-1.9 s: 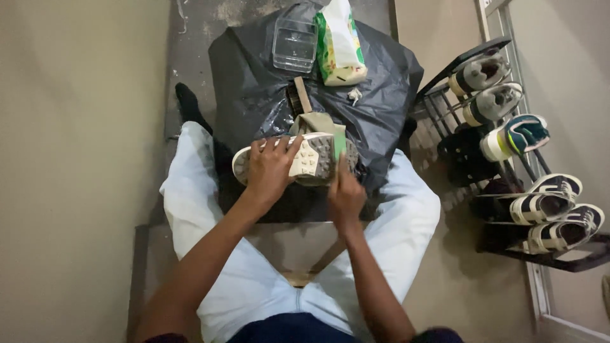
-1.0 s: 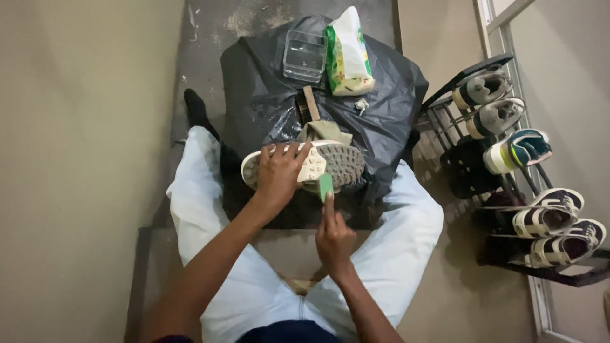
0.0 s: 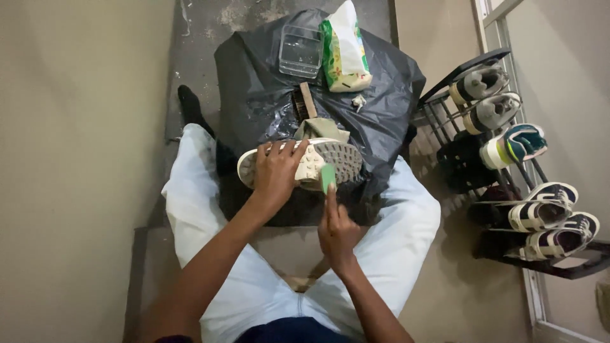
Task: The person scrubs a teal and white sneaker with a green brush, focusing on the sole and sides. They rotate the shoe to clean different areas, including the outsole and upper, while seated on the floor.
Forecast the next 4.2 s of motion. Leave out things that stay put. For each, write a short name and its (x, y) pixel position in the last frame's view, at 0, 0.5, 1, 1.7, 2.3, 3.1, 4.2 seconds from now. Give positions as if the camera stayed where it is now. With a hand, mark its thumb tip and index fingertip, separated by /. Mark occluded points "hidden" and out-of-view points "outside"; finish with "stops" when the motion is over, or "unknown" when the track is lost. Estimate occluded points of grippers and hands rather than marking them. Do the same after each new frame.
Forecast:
green scrubbing brush: (329, 182) (333, 179) (341, 173) (350, 180) (358, 162) (358, 180) (353, 189)
right hand: (329, 205)/(330, 186) (332, 205)/(333, 184) (337, 198)/(341, 178) (348, 201)/(351, 185) (354, 183)/(361, 167) (354, 203)/(358, 186) (349, 211)/(355, 195)

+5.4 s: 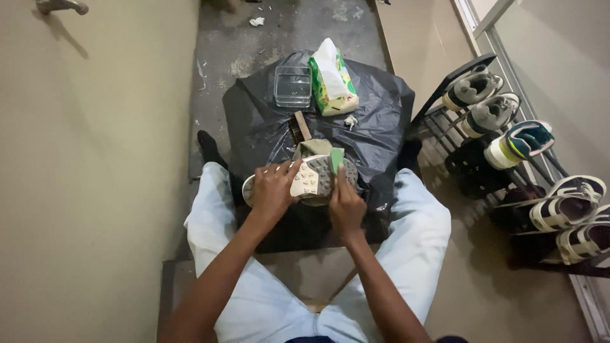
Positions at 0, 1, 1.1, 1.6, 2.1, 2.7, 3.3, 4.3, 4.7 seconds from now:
teal and white sneaker: (301, 180) (299, 182) (299, 182) (299, 180) (300, 181) (301, 180) (299, 177) (304, 169) (306, 165)
green scrubbing brush: (337, 164) (327, 163) (327, 163) (316, 156) (313, 146) (331, 154) (352, 140) (351, 172) (358, 162)
left hand: (296, 200)/(300, 161) (294, 202)/(299, 162) (293, 202)/(298, 162) (295, 201)/(298, 162) (295, 200)/(297, 161) (294, 199)/(298, 160) (298, 197)/(295, 159) (295, 179)/(307, 168) (292, 170)/(305, 168)
right hand: (335, 183)/(337, 167) (327, 183)/(329, 166) (326, 186)/(327, 169) (320, 178)/(319, 159) (316, 164)/(316, 146) (333, 175)/(332, 158) (355, 158)/(357, 141) (328, 190)/(333, 191) (342, 179)/(341, 185)

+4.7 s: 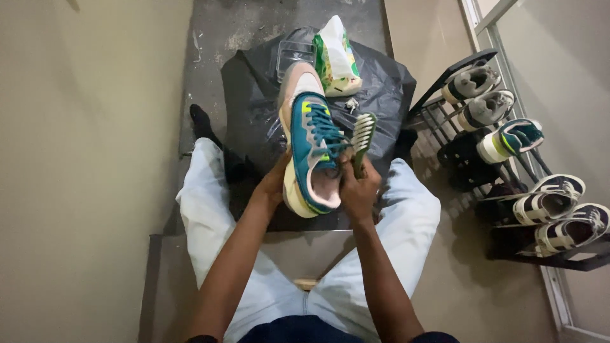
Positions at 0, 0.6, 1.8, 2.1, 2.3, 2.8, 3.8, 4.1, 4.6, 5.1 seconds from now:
green scrubbing brush: (362, 141) (346, 130) (317, 131) (317, 130) (324, 124) (339, 123) (315, 151) (318, 150) (353, 143) (391, 145)
left hand: (296, 145)/(308, 145) (303, 145)/(298, 137) (305, 144)/(305, 138) (308, 140)/(305, 134) (302, 146)/(301, 132) (303, 146)/(302, 132) (309, 158)/(306, 166) (307, 155)/(304, 165) (303, 175)/(304, 171) (278, 191)/(282, 190)
right hand: (345, 157)/(344, 163) (337, 142)/(333, 149) (319, 142)/(321, 138) (321, 149)/(324, 137) (325, 143)/(327, 136) (326, 141)/(330, 135) (321, 166)/(316, 151) (328, 169)/(324, 157) (337, 164)/(343, 162) (370, 166)/(370, 160)

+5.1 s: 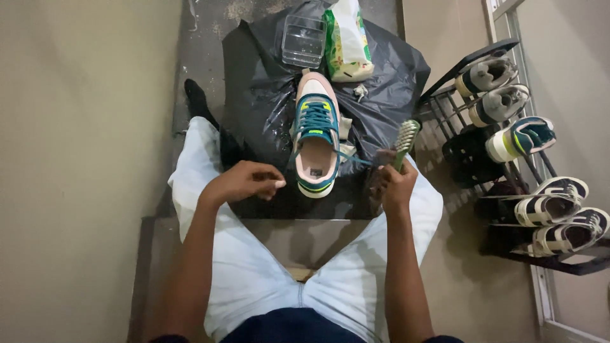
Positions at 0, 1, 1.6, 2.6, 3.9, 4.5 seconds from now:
teal and white sneaker: (316, 133) (323, 132) (316, 134) (317, 132) (328, 132) (337, 101)
green scrubbing brush: (405, 143) (379, 133) (381, 134) (357, 129) (376, 110) (385, 35)
left hand: (281, 187)/(285, 185) (287, 164)/(275, 166) (297, 147)/(290, 131) (295, 138)/(300, 136) (292, 143)/(293, 136) (299, 108)/(274, 48)
right hand: (380, 164)/(380, 157) (351, 150)/(354, 153) (355, 146)/(359, 142) (330, 144)/(335, 143) (354, 132)/(357, 136) (368, 77)/(375, 87)

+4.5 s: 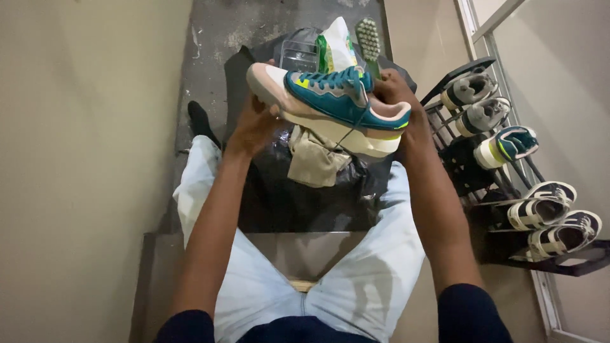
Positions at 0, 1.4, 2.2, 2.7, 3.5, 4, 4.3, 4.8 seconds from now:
teal and white sneaker: (330, 107) (330, 85) (326, 90) (326, 88) (321, 90) (316, 90) (317, 91) (304, 97)
green scrubbing brush: (370, 50) (316, 135) (338, 130) (312, 138) (327, 132) (369, 124) (361, 124) (387, 119)
left hand: (296, 111)/(273, 61) (295, 108)/(252, 105) (296, 115)/(256, 105) (294, 112)/(256, 109) (289, 114)/(251, 108) (282, 116)/(246, 111) (274, 115)/(248, 113) (259, 114)/(232, 117)
right hand: (357, 86)/(364, 95) (318, 158)/(322, 160) (338, 150)/(339, 154) (312, 156)/(316, 159) (328, 152)/(327, 158) (363, 143)/(361, 146) (363, 142)/(358, 148) (384, 135)/(385, 135)

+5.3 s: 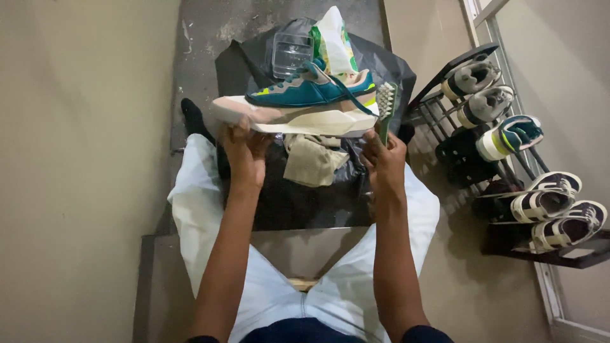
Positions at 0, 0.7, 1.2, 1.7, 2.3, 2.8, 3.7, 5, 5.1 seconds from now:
teal and white sneaker: (300, 102) (335, 109) (348, 111) (349, 109) (331, 121) (291, 117) (285, 129) stops
green scrubbing brush: (385, 111) (435, 58) (411, 30) (397, 20) (488, 55) (365, 169) (327, 166) (342, 161) (354, 158)
left hand: (242, 116)/(233, 107) (341, 156)/(302, 131) (339, 173)/(301, 136) (298, 110)/(323, 93) (288, 137)/(283, 95) (258, 141)/(239, 117) (265, 143)/(231, 132) (260, 147)/(226, 141) (260, 147)/(226, 141)
right hand: (366, 128)/(370, 138) (395, 78)/(390, 78) (395, 65)/(391, 71) (387, 60)/(394, 56) (451, 70)/(441, 78) (369, 184)/(376, 175) (331, 185)/(329, 183) (343, 186)/(339, 180) (352, 177)/(350, 172)

